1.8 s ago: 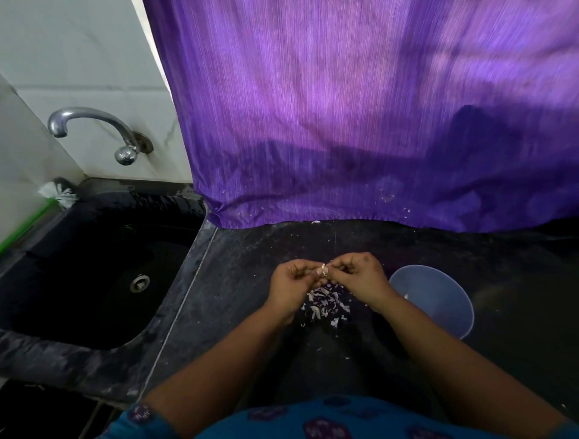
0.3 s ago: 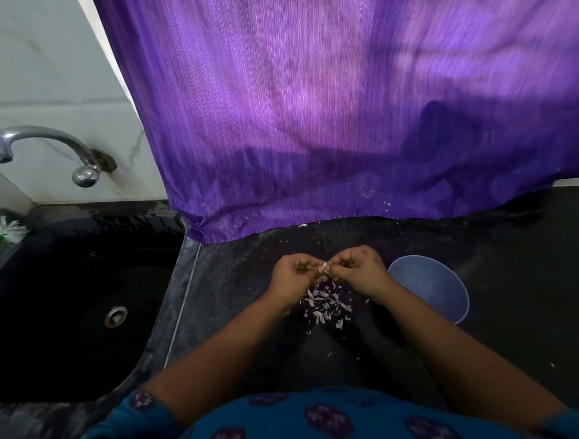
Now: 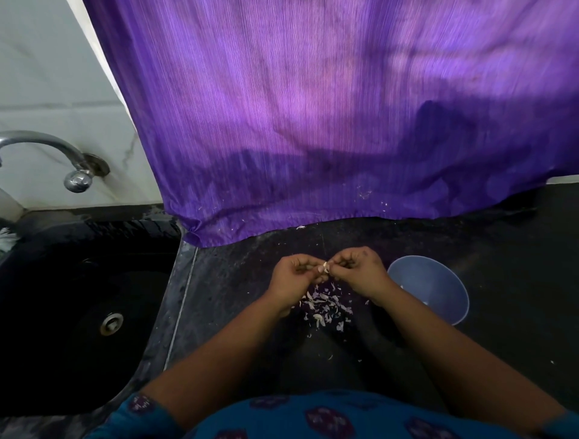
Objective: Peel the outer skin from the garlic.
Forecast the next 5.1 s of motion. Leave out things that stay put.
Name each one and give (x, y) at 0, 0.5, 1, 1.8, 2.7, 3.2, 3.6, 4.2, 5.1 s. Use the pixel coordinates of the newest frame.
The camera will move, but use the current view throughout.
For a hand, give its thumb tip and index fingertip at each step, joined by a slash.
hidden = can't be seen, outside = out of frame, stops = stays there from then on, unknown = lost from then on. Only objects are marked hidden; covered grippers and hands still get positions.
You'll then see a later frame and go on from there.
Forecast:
small garlic clove: (326, 267) (320, 264) (319, 264) (317, 263) (311, 260) (317, 268) (318, 270) (318, 266) (315, 264)
left hand: (323, 270)/(328, 266) (321, 265)/(323, 262) (317, 265)/(322, 262) (318, 269)/(320, 261) (309, 261)/(310, 258) (317, 270)/(317, 264) (316, 271)/(316, 265) (314, 267)/(315, 266) (315, 265)/(315, 267)
right hand: (328, 268)/(325, 269) (324, 265)/(323, 266) (325, 260)/(322, 264) (321, 263)/(321, 264) (329, 255)/(320, 263) (317, 270)/(318, 272) (319, 273)/(320, 274) (320, 266)/(318, 265) (316, 266)/(315, 265)

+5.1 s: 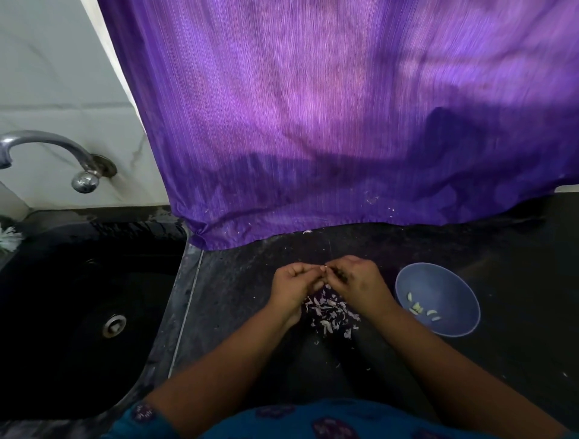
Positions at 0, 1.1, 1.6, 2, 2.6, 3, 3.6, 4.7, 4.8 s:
small garlic clove: (324, 270) (325, 274) (322, 273) (327, 283) (330, 294) (332, 290) (334, 289) (348, 278) (349, 276)
left hand: (324, 270)/(325, 272) (325, 278)/(324, 270) (321, 275)/(325, 270) (325, 285)/(329, 281) (331, 294)/(334, 286) (331, 287)/(334, 278) (330, 290)/(335, 282) (346, 280)/(349, 271) (347, 277)/(350, 268)
right hand: (325, 272)/(324, 270) (325, 277)/(327, 281) (325, 273)/(324, 282) (329, 285)/(327, 292) (331, 294)/(332, 301) (335, 290)/(333, 296) (336, 293)/(336, 295) (352, 280)/(350, 285) (351, 278)/(350, 284)

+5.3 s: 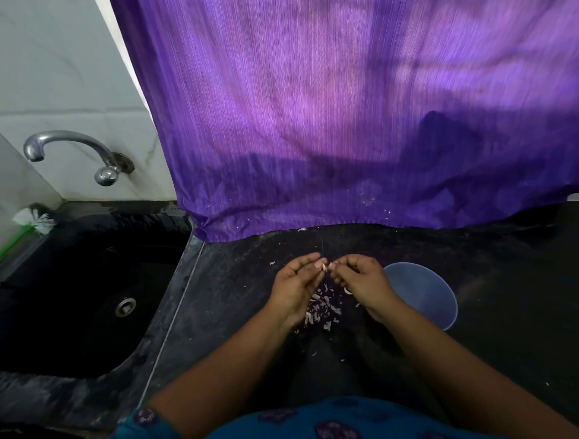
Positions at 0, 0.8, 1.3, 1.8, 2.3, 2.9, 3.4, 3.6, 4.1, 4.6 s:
left hand: (321, 266)/(320, 256) (321, 276)/(318, 272) (325, 278)/(321, 271) (318, 269)/(318, 259) (317, 272)/(315, 260) (318, 271)/(313, 262) (317, 268)/(319, 267) (316, 271)/(320, 270) (316, 278)/(322, 273) (317, 280)/(321, 275)
right hand: (333, 266)/(329, 271) (326, 276)/(332, 282) (327, 276)/(328, 280) (329, 266)/(325, 272) (330, 280)/(336, 281) (320, 273)/(320, 270) (318, 274)/(320, 267) (319, 270)/(320, 268) (321, 277)/(320, 275) (324, 274)/(320, 275)

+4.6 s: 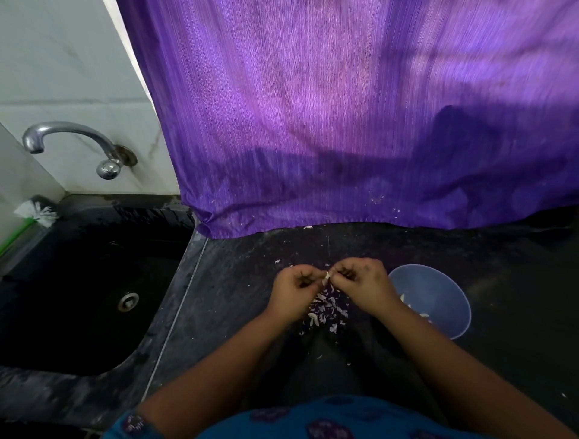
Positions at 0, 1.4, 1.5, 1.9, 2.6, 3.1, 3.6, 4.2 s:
left hand: (325, 282)/(329, 277) (323, 277)/(325, 277) (322, 277)/(324, 277) (322, 274)/(324, 279) (325, 278)/(323, 270) (315, 271)/(319, 265) (320, 272)/(321, 267) (322, 275)/(324, 270)

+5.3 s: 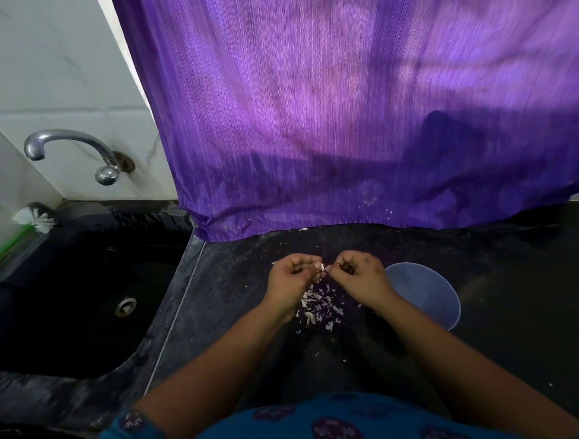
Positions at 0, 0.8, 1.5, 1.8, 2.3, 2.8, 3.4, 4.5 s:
small garlic clove: (322, 267) (318, 266) (316, 268) (314, 270) (312, 265) stops
left hand: (318, 267)/(320, 262) (317, 268)/(318, 260) (312, 269)/(316, 262) (311, 270)/(315, 264) (312, 269)/(315, 261) (312, 270)/(317, 260) (306, 265)/(312, 259) (309, 262)/(315, 261)
right hand: (329, 269)/(335, 276) (320, 269)/(322, 268) (319, 272)/(318, 273) (317, 273)/(315, 275) (313, 270)/(315, 272) (312, 270)/(317, 273) (336, 253)/(332, 260) (310, 266)/(313, 262)

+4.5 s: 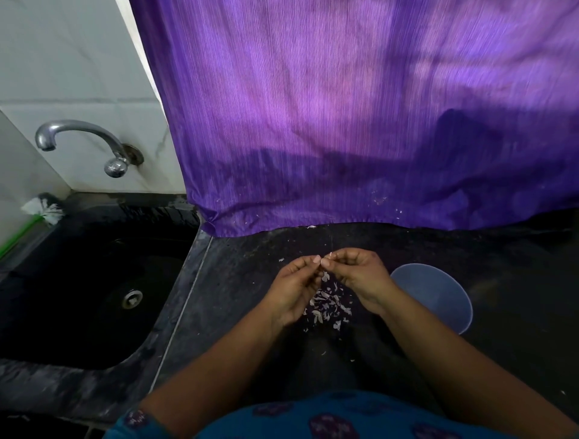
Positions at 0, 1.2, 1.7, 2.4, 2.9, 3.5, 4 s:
small garlic clove: (321, 261) (407, 297) hidden hidden hidden hidden hidden
unpeeled garlic piece: (360, 288) (360, 288) (349, 288) (334, 288) (333, 280) (342, 288) hidden
left hand: (319, 261)/(326, 260) (318, 292)/(321, 302) (335, 294)/(329, 300) (298, 289)/(291, 304) (300, 290)/(300, 289) (303, 288)/(304, 287) (305, 282)/(304, 282)
right hand: (321, 265)/(323, 261) (413, 298)/(409, 293) (353, 295)/(346, 285) (329, 295)/(332, 294) (331, 284)/(332, 283) (341, 288)/(343, 289) (351, 290)/(345, 290)

